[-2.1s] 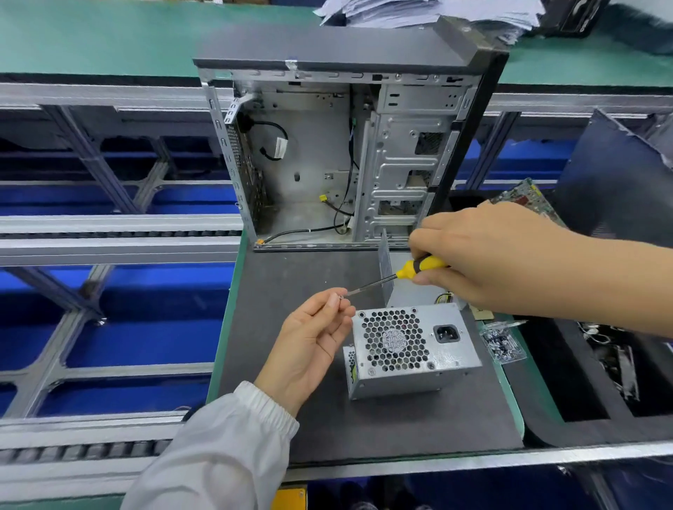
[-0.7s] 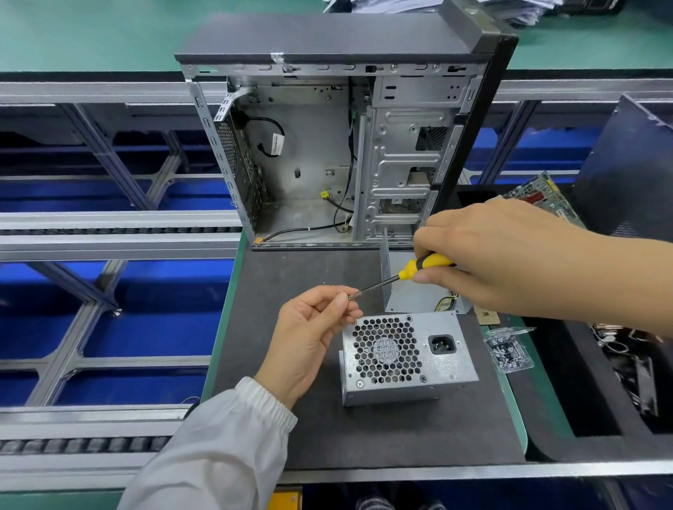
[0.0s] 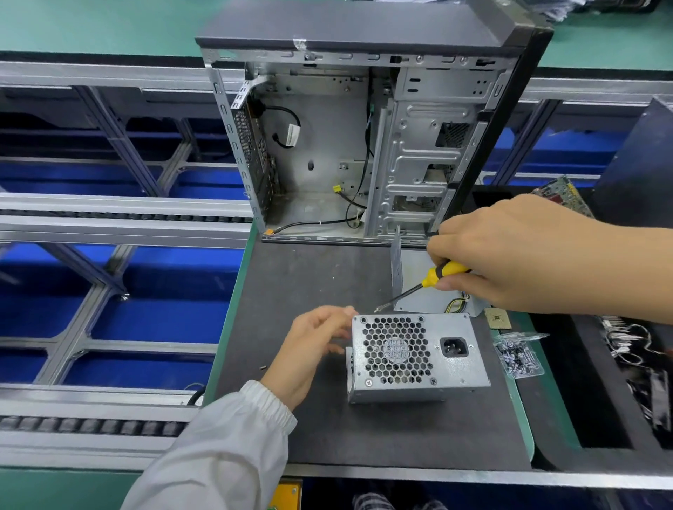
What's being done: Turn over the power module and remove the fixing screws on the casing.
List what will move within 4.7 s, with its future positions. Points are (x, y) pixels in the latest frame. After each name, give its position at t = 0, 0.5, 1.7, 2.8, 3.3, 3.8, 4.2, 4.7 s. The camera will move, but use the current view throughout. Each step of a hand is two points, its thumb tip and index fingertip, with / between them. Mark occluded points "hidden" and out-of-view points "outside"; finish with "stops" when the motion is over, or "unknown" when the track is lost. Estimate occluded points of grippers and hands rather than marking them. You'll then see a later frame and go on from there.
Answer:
yellow and black screwdriver: (432, 279) (409, 284) (387, 279) (375, 294) (398, 287) (368, 306) (397, 282) (369, 305)
small silver screw: (376, 310) (366, 318) stops
left hand: (351, 307)/(360, 317) (354, 310)/(367, 322) (361, 310)/(370, 322) stops
right hand: (423, 284)/(441, 266) (404, 291)/(423, 269) (389, 263)/(388, 252) (410, 254)/(396, 262) (391, 279)/(417, 290) (403, 242)/(406, 254) (383, 284)/(416, 285) (384, 281)/(394, 274)

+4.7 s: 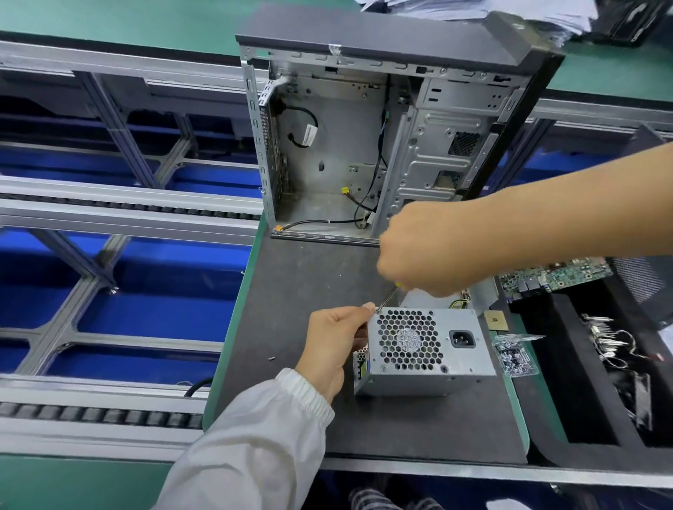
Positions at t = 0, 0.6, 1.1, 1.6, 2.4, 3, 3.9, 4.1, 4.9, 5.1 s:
yellow and black screwdriver: (392, 293) (383, 295) (417, 280) (406, 245) (453, 255) (537, 255) (527, 281) (513, 279) (495, 279) (490, 280)
small silver screw: (271, 359) (271, 359) (271, 359) (307, 322) (385, 240) (458, 242) (476, 289) (469, 293) (448, 305) (445, 306)
left hand: (375, 306)/(385, 318) (373, 306)/(385, 319) (372, 306)/(383, 318) (286, 337)/(276, 336) (374, 252)/(384, 249) (439, 243)/(457, 243) (408, 268)/(416, 275) (418, 301)/(427, 304) (434, 307)/(431, 311) (431, 306)/(431, 311)
right hand: (405, 272)/(419, 265) (411, 242)/(408, 251) (409, 280)/(437, 297) (389, 234)/(421, 261) (447, 259)/(456, 276) (547, 260)/(541, 272) (521, 291)/(517, 284) (505, 283)/(487, 271) (485, 284)/(473, 275) (482, 284)/(469, 275)

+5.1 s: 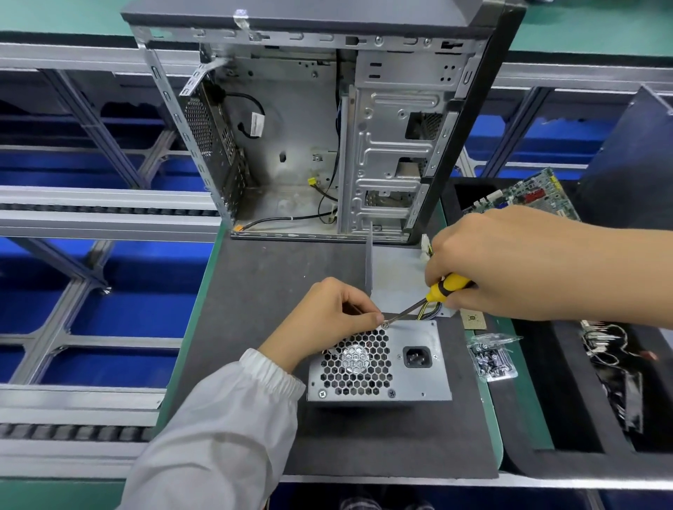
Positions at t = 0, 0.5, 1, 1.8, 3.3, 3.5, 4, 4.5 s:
yellow and black screwdriver: (436, 293) (432, 284) (425, 279) (405, 276) (426, 294) (494, 235) (437, 380) (436, 382)
power supply module: (380, 364) (379, 362) (381, 362) (381, 361) (382, 373) (388, 400) (370, 374) (369, 379)
small silver screw: (386, 324) (391, 319) (391, 317) (379, 326) (371, 352) hidden hidden hidden
left hand: (384, 317)/(384, 322) (391, 324)/(395, 318) (394, 327)/(390, 323) (386, 334)/(387, 319) (398, 346)/(377, 357) (409, 386)/(398, 361) (404, 439)/(389, 415) (380, 321)/(372, 311)
right hand: (425, 299)/(415, 286) (424, 300)/(422, 270) (405, 294)/(416, 266) (402, 261)/(423, 247) (425, 284)/(453, 269) (472, 270)/(507, 260) (431, 391)/(419, 387) (420, 392)/(422, 390)

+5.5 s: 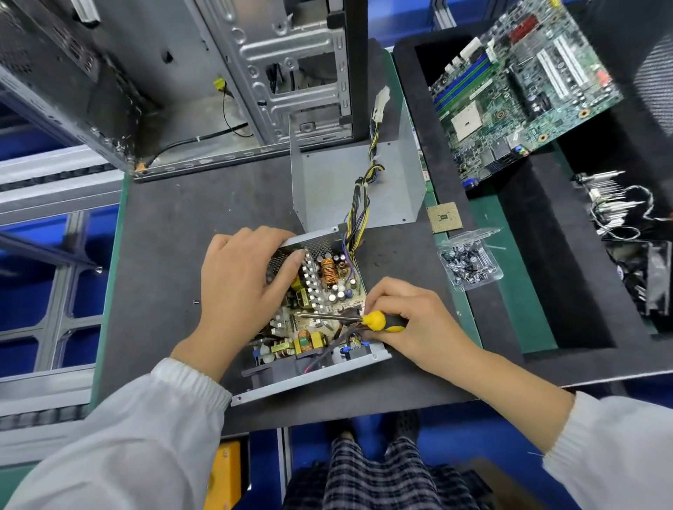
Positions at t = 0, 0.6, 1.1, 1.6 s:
yellow and black screwdriver: (374, 321) (373, 328) (373, 326) (395, 323)
left hand: (300, 246)/(297, 243) (299, 245)/(293, 243) (298, 248)/(292, 244) (297, 184)/(294, 193)
right hand: (359, 333)/(369, 329) (368, 329)/(370, 328) (362, 333)/(373, 334) (388, 324)/(371, 321)

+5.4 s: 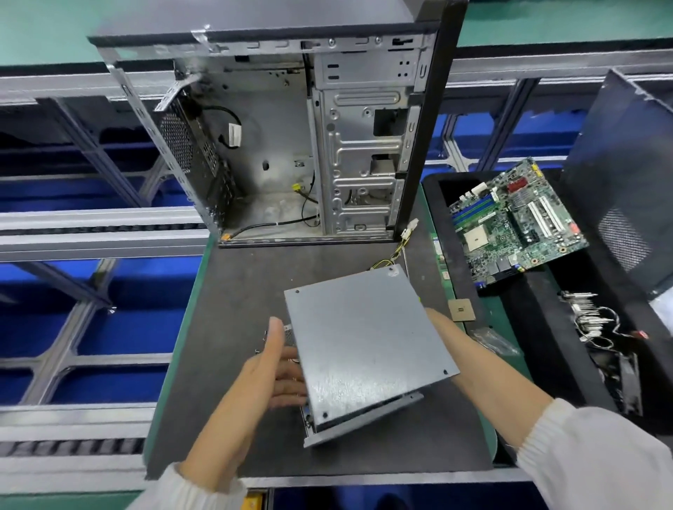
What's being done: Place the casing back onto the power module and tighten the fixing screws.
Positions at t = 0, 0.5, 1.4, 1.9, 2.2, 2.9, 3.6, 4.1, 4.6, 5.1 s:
yellow and black screwdriver: hidden (400, 298) (400, 315) (410, 316) (410, 317) (417, 289) (345, 267) (329, 268) (325, 260) (325, 262)
power supply module: hidden (357, 424) (347, 375) (355, 370) (352, 372) hidden hidden hidden hidden hidden
grey metal casing cover: (366, 343) (345, 358) (346, 368) stops
left hand: (281, 323)/(316, 359) (280, 353)/(305, 367) (296, 351)/(284, 325) (304, 343)/(291, 311) (305, 346)/(289, 306) (266, 333)/(261, 314) (272, 334)/(265, 337) (254, 272)/(260, 267) (258, 264)/(265, 258) (258, 266)/(264, 260)

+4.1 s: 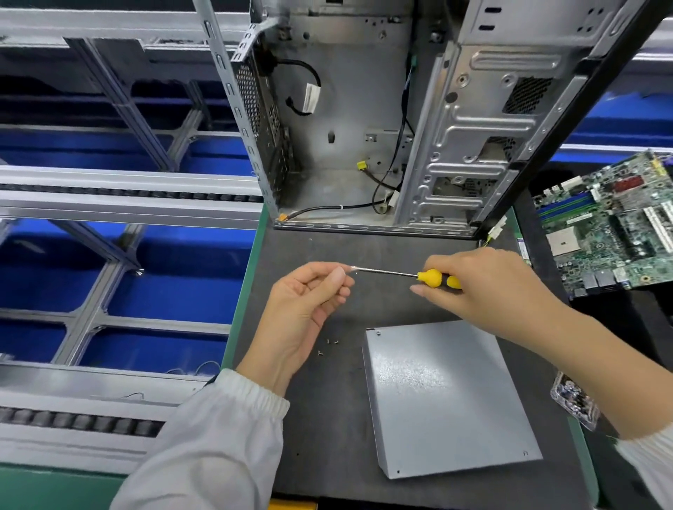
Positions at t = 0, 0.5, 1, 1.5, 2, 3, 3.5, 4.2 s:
yellow and black screwdriver: (430, 278) (430, 268) (429, 271) (435, 277) (445, 304) (465, 320) (452, 317) (410, 297)
small silver screw: (352, 269) (351, 260) (353, 267) (359, 280) (363, 279) (383, 328) (378, 335) (376, 334)
left hand: (342, 275)/(351, 271) (345, 265)/(355, 259) (346, 268)/(354, 261) (353, 282)/(358, 279) (372, 320)/(364, 281) (407, 480)/(365, 320) (406, 479)/(366, 320) (406, 485)/(380, 324)
right hand: (412, 284)/(435, 286) (414, 274)/(432, 272) (410, 278)/(439, 272) (417, 287)/(453, 281) (421, 321)/(470, 320) (454, 330)/(472, 318) (440, 325)/(459, 310) (395, 302)/(421, 284)

